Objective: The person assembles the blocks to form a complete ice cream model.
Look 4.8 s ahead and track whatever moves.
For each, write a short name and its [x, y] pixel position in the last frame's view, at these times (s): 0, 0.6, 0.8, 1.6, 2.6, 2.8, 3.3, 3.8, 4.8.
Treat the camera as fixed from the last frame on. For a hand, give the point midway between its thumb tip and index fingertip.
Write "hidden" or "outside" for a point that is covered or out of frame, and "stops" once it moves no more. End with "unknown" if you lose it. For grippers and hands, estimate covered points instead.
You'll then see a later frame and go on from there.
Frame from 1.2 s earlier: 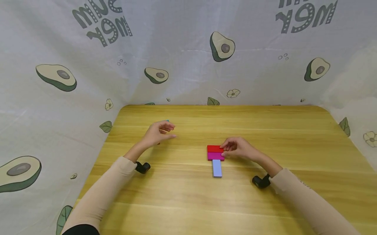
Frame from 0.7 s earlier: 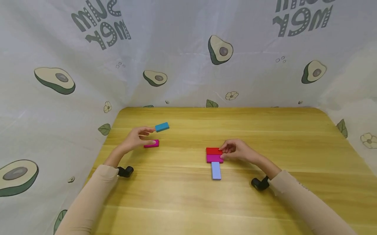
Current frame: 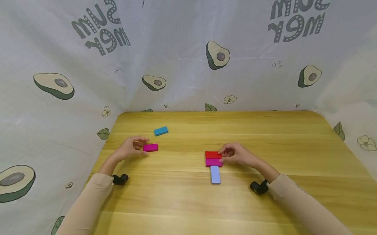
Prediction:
magenta rectangular block: [151, 148] [151, 148] [151, 148] [153, 147] [163, 144] [167, 144] [175, 143] [182, 143] [192, 144]
left hand: [154, 148] [151, 150] [151, 149] [154, 148] [164, 146] [168, 145] [177, 144] [183, 144] [194, 145]

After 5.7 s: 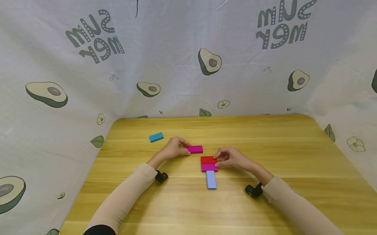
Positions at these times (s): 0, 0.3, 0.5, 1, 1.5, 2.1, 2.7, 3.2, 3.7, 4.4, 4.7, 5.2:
magenta rectangular block: [196, 149] [197, 150] [199, 150] [201, 152] [204, 153] [206, 153] stops
left hand: [198, 151] [200, 151] [201, 151] [204, 153] [206, 154] [208, 154] [209, 154] [209, 154] [209, 154] [206, 152] [204, 150] [195, 141]

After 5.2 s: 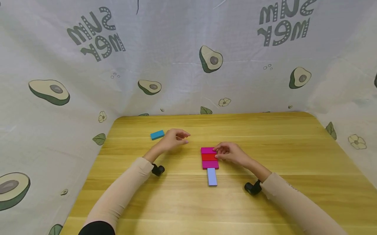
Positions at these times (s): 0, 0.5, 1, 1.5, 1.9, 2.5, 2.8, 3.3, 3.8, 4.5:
teal rectangular block: [157, 135] [157, 135] [157, 135] [157, 135] [157, 135] [157, 135] [158, 135] [161, 134] [165, 136] [174, 138]
left hand: [196, 139] [182, 132] [167, 131] [160, 134] [160, 136] [159, 136] [160, 136] [162, 136] [167, 138] [176, 139]

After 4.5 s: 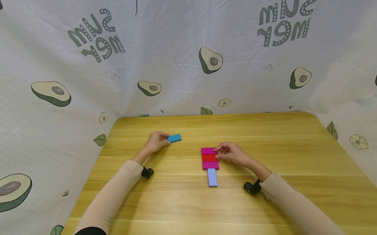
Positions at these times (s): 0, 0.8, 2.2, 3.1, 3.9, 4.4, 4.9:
teal rectangular block: [174, 138] [183, 140] [192, 142] [198, 144] [201, 145] [202, 145] [204, 145]
left hand: [176, 140] [186, 142] [194, 144] [201, 145] [203, 146] stops

